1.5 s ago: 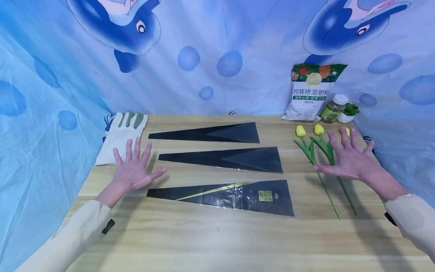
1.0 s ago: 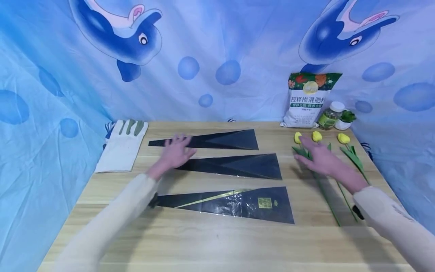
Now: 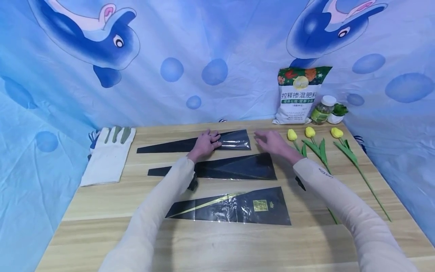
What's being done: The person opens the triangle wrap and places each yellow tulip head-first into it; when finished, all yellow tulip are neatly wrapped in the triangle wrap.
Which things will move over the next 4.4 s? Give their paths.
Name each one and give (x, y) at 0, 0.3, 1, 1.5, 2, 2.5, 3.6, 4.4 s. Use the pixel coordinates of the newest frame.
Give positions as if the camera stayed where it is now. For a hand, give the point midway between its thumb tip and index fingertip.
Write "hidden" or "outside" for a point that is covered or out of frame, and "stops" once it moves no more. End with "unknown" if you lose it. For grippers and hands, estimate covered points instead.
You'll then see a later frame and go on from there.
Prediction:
right hand: (252, 136) (251, 134) (245, 134) (244, 135) (243, 136) (244, 135) (241, 122) (242, 122)

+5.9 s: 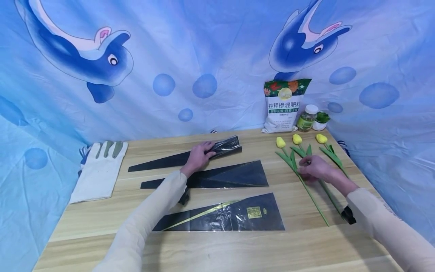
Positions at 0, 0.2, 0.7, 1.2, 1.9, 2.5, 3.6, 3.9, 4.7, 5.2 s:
yellow tulip: (297, 173) (297, 173) (296, 173) (295, 173) (292, 161) (295, 136) (275, 129) (267, 132) (257, 135) (251, 138)
right hand: (297, 169) (296, 170) (293, 169) (290, 166) (290, 154) (298, 132) (277, 125) (270, 129) (257, 133) (258, 132)

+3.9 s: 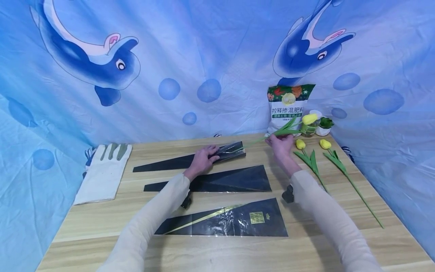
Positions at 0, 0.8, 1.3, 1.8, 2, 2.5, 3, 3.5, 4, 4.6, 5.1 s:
yellow tulip: (271, 136) (261, 139) (254, 142) (250, 144) (249, 144) (247, 145) (244, 146) (239, 148) (237, 148) (234, 149) (232, 151)
right hand: (273, 134) (261, 137) (261, 136) (262, 138) (262, 138) (265, 138) (260, 140) (254, 142) (254, 141) (252, 142) (250, 146)

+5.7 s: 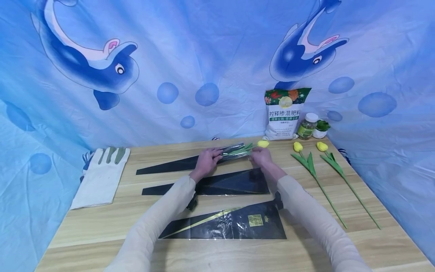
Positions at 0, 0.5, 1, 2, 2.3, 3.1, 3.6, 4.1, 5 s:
yellow tulip: (230, 154) (229, 154) (228, 154) (229, 156) (228, 157) (228, 158) (228, 159) (231, 157) (214, 162)
right hand: (248, 153) (249, 154) (255, 153) (260, 147) (256, 147) (248, 149) (245, 151) (243, 148) (251, 146)

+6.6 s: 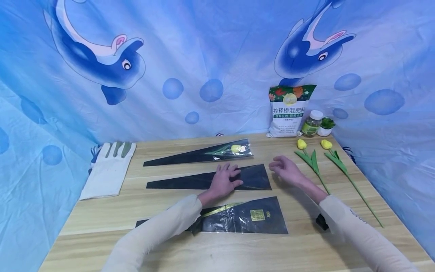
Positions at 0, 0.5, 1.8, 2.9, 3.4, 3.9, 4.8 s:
right hand: (271, 164) (271, 164) (265, 164) (262, 157) (260, 157) (282, 155) (316, 167)

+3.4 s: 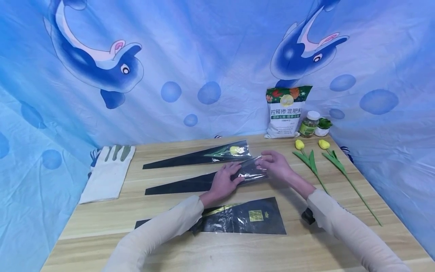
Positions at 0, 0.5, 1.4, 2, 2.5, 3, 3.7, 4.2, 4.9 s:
yellow tulip: (316, 173) (316, 173) (316, 173) (313, 173) (308, 167) (305, 153) (311, 139) (311, 138) (307, 141)
right hand: (258, 158) (279, 155) (314, 167) (311, 168) (306, 161) (306, 148) (314, 136) (315, 134) (311, 136)

